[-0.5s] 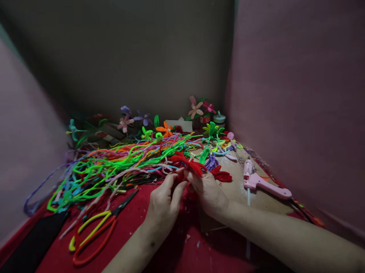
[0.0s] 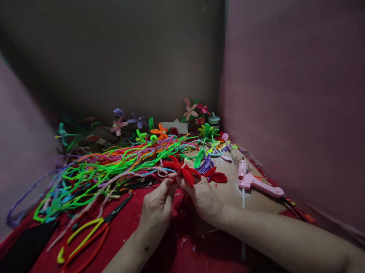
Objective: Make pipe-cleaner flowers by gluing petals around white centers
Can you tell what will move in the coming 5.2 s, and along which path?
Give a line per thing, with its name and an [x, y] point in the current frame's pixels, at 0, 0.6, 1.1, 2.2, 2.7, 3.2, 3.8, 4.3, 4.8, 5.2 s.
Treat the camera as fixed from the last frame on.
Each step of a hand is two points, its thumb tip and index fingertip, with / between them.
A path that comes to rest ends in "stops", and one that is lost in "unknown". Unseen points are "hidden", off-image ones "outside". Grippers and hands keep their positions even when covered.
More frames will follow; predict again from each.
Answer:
red pipe-cleaner flower: [183, 170] [182, 172] [182, 173] [231, 121] [225, 124] [185, 164] [183, 171] [180, 171] stops
left hand: [174, 188]/[179, 180] [176, 187]/[177, 200] [178, 187]/[180, 200] [171, 178]/[172, 180] [170, 178]/[171, 186] [182, 189]/[177, 178] [175, 188]/[180, 185] [179, 187]/[180, 185] [176, 185]/[176, 189] [175, 187]/[178, 186]
right hand: [178, 176]/[169, 175] [178, 181]/[169, 188] [177, 183]/[170, 185] [224, 129]/[210, 127] [216, 132]/[205, 132] [181, 170]/[173, 170] [175, 179]/[167, 176] [171, 185]/[166, 189] [175, 182]/[173, 188] [176, 185]/[180, 190]

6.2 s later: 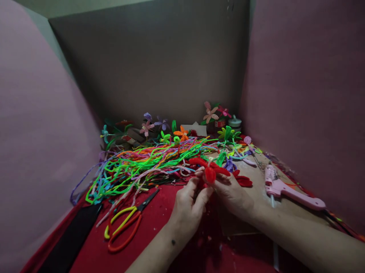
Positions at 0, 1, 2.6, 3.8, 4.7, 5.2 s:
left hand: [209, 187]/[209, 179] [205, 181]/[204, 192] [200, 187]/[204, 191] [208, 183]/[210, 187] [208, 184]/[206, 196] [206, 187]/[208, 197]
right hand: [205, 179]/[201, 175] [204, 182]/[196, 184] unknown

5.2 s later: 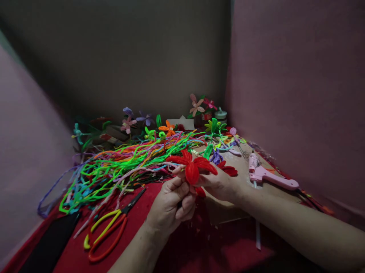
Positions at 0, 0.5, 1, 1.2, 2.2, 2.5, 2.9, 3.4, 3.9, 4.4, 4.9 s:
left hand: [190, 183]/[192, 193] [192, 183]/[192, 185] [188, 179]/[190, 184] [189, 177]/[189, 186] [191, 182]/[192, 181] [188, 183]/[191, 184] [189, 178]/[189, 184] [187, 179]/[186, 187] [188, 180]/[194, 187] stops
right hand: [193, 181]/[190, 176] [190, 173]/[186, 170] [188, 176]/[181, 172] [188, 173]/[184, 172] [189, 172]/[186, 167] [189, 174]/[188, 169] [190, 178]/[188, 171] [189, 178]/[187, 173] [191, 176]/[185, 174] [190, 174]/[184, 168] [189, 180]/[184, 172]

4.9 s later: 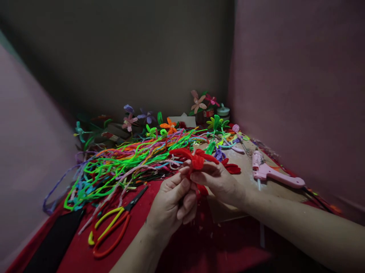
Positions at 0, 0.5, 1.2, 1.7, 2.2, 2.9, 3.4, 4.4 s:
left hand: [188, 177]/[194, 186] [189, 178]/[195, 186] [192, 175]/[198, 168] [192, 183]/[193, 185] [191, 178]/[192, 189] [192, 174]/[194, 181] [191, 181]/[192, 178] [189, 177]/[192, 178]

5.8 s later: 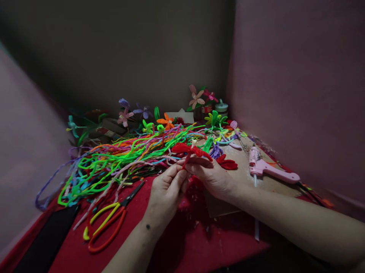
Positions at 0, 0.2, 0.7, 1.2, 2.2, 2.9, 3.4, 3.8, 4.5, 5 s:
left hand: [189, 170]/[188, 181] [188, 169]/[186, 182] [185, 168]/[184, 174] [184, 170]/[187, 181] [188, 175]/[186, 168] [182, 173]/[184, 171] [186, 169]/[184, 175] [187, 168]/[188, 170] [185, 171]/[187, 177] [186, 168]/[187, 174]

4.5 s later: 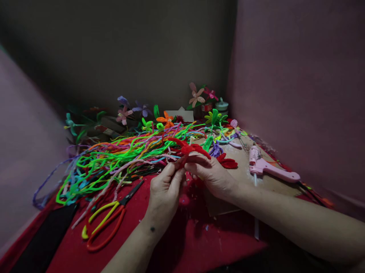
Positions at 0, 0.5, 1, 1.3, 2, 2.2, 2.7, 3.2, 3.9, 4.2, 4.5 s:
red pipe-cleaner flower: [188, 151] [188, 150] [189, 151] [190, 150] [192, 154] [191, 154] [192, 154] [194, 155] [193, 156] stops
left hand: [185, 170]/[187, 176] [186, 167]/[187, 173] [187, 168]/[189, 169] [188, 171]/[191, 177] [185, 174]/[188, 177] [189, 171]/[188, 180] [188, 174]/[192, 168] [185, 175]/[192, 185] [186, 173]/[191, 184] [187, 173]/[186, 184] [190, 176]/[190, 180]
right hand: [187, 167]/[184, 159] [186, 165]/[180, 160] [188, 167]/[183, 161] [187, 167]/[181, 164] [186, 167]/[182, 163] [186, 171]/[181, 166] [186, 176]/[188, 175] [190, 172]/[181, 170] [189, 170]/[182, 173] [189, 171]/[185, 176] [186, 173]/[184, 166]

